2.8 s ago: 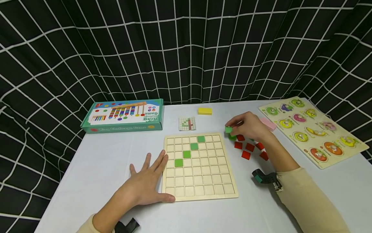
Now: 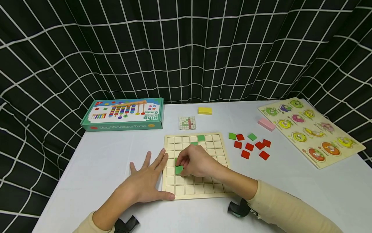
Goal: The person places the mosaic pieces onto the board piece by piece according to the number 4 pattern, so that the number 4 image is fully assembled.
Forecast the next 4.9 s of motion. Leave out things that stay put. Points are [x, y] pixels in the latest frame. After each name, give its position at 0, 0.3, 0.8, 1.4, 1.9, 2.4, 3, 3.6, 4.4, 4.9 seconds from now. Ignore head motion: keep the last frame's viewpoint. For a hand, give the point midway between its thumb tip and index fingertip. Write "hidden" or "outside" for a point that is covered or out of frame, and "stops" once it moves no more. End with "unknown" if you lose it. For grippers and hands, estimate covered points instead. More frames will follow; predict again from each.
lime green square tile: [232, 136] [232, 136] [232, 136] [232, 136] [232, 136] [232, 136] [232, 136] [232, 135] [229, 132] [223, 136]
right hand: [184, 172] [184, 172] [185, 171] [202, 152] [218, 139] [227, 132] [233, 135] [233, 136] [231, 133] [225, 137]

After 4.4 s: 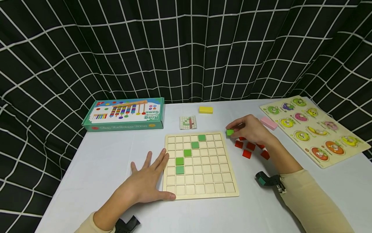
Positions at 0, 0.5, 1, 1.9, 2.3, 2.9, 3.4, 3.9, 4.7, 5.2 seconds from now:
lime green square tile: [230, 132] [224, 135] [215, 141] [198, 157] [191, 164] [189, 168] stops
right hand: [232, 132] [226, 136] [218, 141] [201, 159] [194, 165] [193, 170] [193, 171] [193, 167] [216, 147] [228, 137]

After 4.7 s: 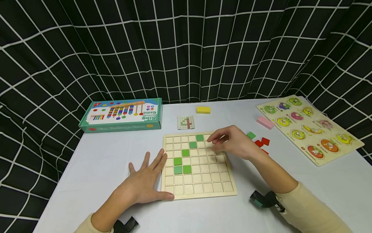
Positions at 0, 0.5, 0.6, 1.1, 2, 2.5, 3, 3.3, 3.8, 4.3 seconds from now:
mint green square tile: [251, 135] [251, 135] [251, 135] [251, 135] [251, 134] [251, 134] [249, 134] [249, 133] [245, 133] [234, 137]
right hand: [214, 147] [226, 136] [228, 134] [244, 128] [254, 132] [254, 135] [252, 134] [252, 133] [247, 134] [236, 137]

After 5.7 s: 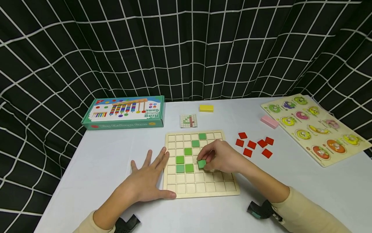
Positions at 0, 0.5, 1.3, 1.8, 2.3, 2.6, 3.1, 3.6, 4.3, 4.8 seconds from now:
right hand: [206, 166] [203, 169] [203, 170] [203, 166] [217, 151] [229, 140] [241, 134] [246, 135] stops

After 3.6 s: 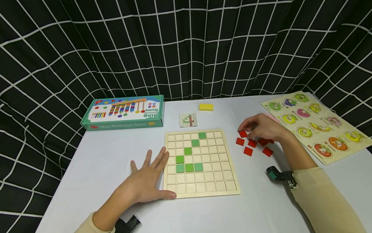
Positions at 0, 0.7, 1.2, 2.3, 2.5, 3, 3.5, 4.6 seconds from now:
red square tile: [242, 133] [242, 133] [242, 132] [222, 136] [216, 139] [206, 141] stops
right hand: [246, 134] [246, 134] [245, 131] [225, 138] [220, 140] [211, 142] [209, 144] [217, 137]

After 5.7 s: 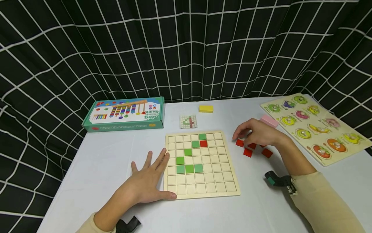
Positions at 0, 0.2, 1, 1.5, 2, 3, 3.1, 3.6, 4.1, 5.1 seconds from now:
red square tile: [240, 143] [240, 143] [236, 142] [233, 140] [226, 141] [207, 149] stops
right hand: [242, 142] [243, 143] [239, 144] [236, 142] [229, 142] [211, 150] [210, 151] [209, 152] [208, 152] [240, 150]

